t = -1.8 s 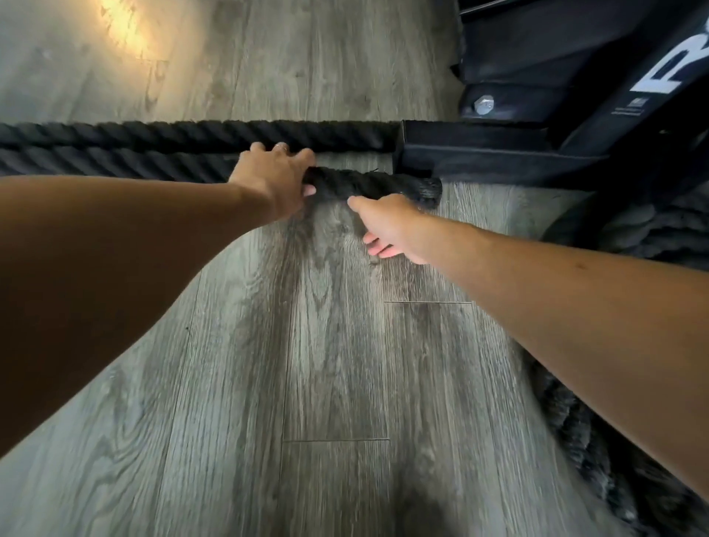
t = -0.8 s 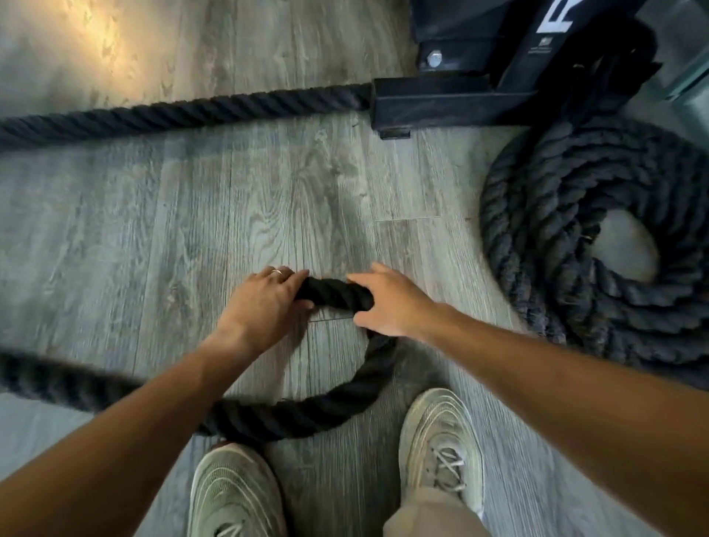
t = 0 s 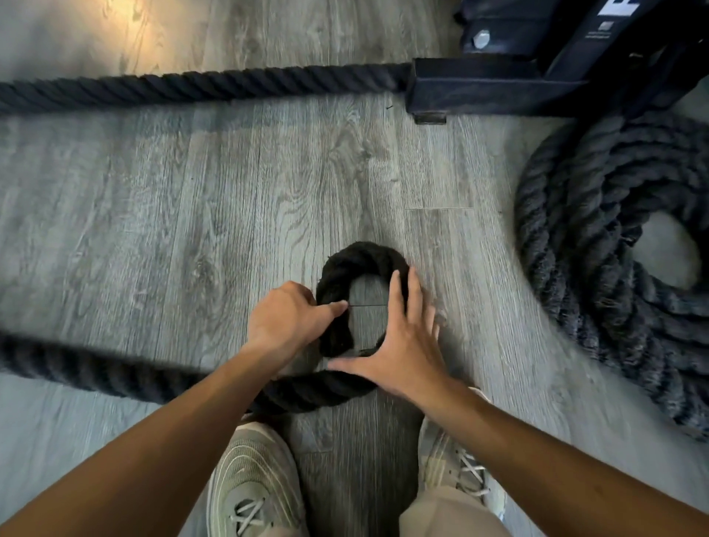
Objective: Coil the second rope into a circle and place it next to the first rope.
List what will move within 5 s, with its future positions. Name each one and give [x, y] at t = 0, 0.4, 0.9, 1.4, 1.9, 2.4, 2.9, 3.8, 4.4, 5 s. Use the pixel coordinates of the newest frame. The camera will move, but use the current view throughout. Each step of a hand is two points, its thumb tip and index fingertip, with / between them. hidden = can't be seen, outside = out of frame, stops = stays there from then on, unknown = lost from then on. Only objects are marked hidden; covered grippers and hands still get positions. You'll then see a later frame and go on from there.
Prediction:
thick black battle rope: [343, 382] [342, 379] [360, 327] [345, 330] [341, 351] [351, 353] [353, 350] [348, 355] [347, 360] [355, 363]
left hand: [346, 299]/[312, 320] [342, 277]/[310, 306] [351, 251]/[332, 240] [301, 291]/[269, 309] [330, 284]/[303, 267] [302, 299]/[277, 300] [334, 260]/[351, 225] [322, 302]/[316, 236] [336, 292]/[325, 242] [352, 281]/[346, 228]
right hand: [326, 362]/[395, 272] [328, 348]/[390, 269] [365, 346]/[375, 258] [361, 329]/[425, 289] [348, 314]/[411, 273] [336, 297]/[361, 224] [346, 286]/[393, 240] [351, 298]/[384, 248] [372, 308]/[392, 236] [372, 321]/[443, 275]

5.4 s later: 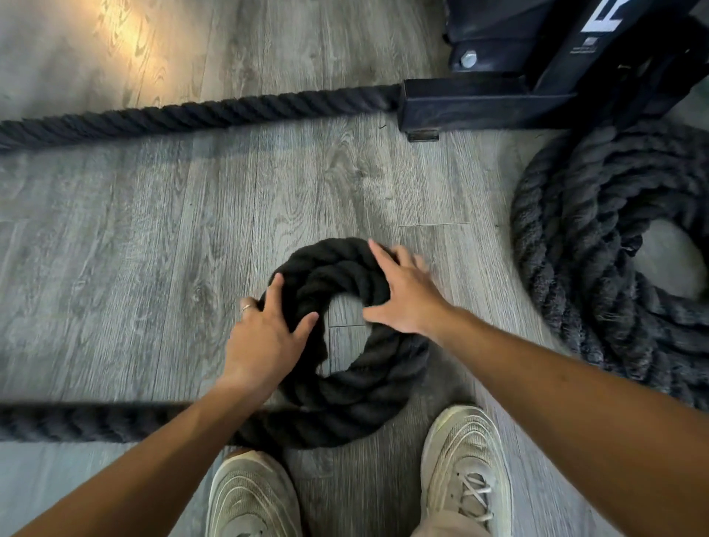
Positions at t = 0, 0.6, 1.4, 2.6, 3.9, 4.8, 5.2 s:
thick black battle rope: [354, 382] [343, 381] [346, 391] [332, 355] [332, 352] [336, 350] [340, 358]
left hand: [315, 313]/[276, 277] [329, 277]/[331, 235] [312, 277]/[264, 240] [313, 271]/[294, 226] [268, 308]/[219, 286] [280, 296]/[237, 244] [284, 322]/[226, 314]
right hand: [363, 309]/[372, 237] [352, 334]/[420, 278] [366, 340]/[432, 291] [372, 331]/[431, 288] [373, 288]/[384, 238] [375, 313]/[406, 268] [380, 272]/[379, 231]

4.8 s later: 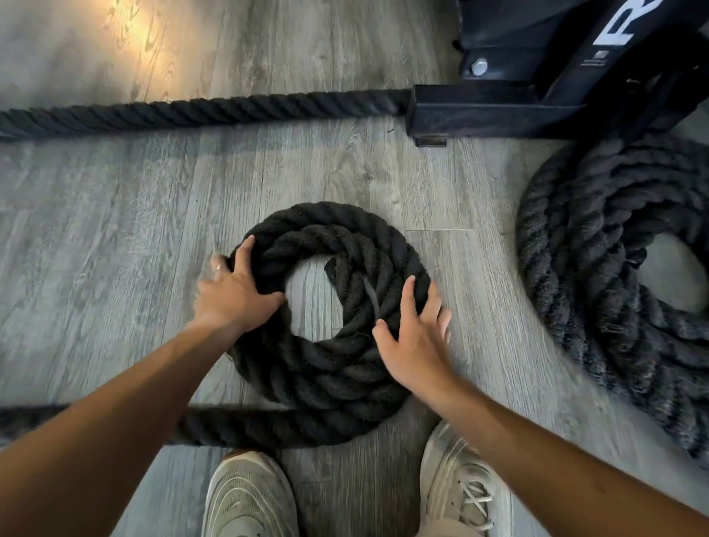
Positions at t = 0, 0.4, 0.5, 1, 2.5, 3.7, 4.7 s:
thick black battle rope: [338, 352] [342, 360] [337, 360] [338, 356] [341, 356] [350, 356] [341, 324]
left hand: [283, 296]/[242, 242] [288, 322]/[229, 312] [273, 294]/[223, 287] [280, 290]/[238, 248] [277, 272]/[242, 249] [280, 265]/[252, 239] [278, 269]/[244, 235]
right hand: [379, 316]/[411, 272] [384, 276]/[385, 234] [393, 295]/[403, 258] [397, 293]/[399, 255] [386, 328]/[391, 295] [405, 313]/[410, 286] [380, 313]/[401, 272]

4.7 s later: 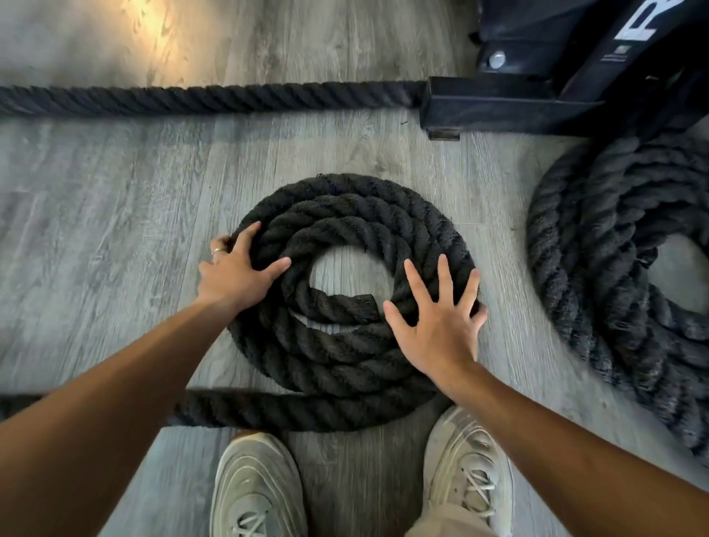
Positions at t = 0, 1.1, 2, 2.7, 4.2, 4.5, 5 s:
left hand: [289, 256]/[255, 221] [287, 251]/[241, 220] [292, 246]/[233, 207] [284, 247]/[256, 221] [287, 310]/[243, 287] [251, 250]/[233, 236] [254, 289]/[224, 281]
right hand: [388, 303]/[410, 263] [384, 286]/[409, 240] [383, 282]/[410, 242] [401, 306]/[422, 269] [412, 229]/[419, 200] [458, 290]/[485, 283] [465, 214]/[479, 211]

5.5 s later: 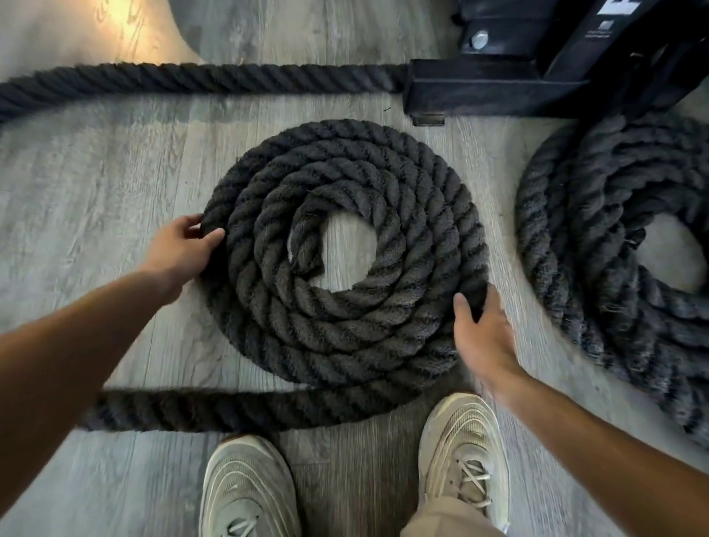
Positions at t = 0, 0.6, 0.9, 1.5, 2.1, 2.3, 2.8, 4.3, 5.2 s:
thick black battle rope: [349, 302] [337, 303] [336, 301] [324, 269] [324, 269] [330, 272] [333, 273] [348, 263] [394, 253]
left hand: [223, 229]/[208, 219] [214, 286]/[189, 277] [207, 227]/[184, 211] [205, 285]/[170, 275] [206, 294]/[169, 269] [224, 306]/[185, 293] [190, 251]/[174, 222] [315, 261]/[317, 230] [384, 264]/[363, 248]
right hand: [460, 292]/[486, 279] [454, 222]/[469, 214] [457, 289]/[482, 277] [456, 222]/[469, 207] [455, 205]/[470, 199] [453, 197]/[463, 189] [460, 268]/[479, 262] [475, 287]/[514, 281] [509, 257]/[538, 243]

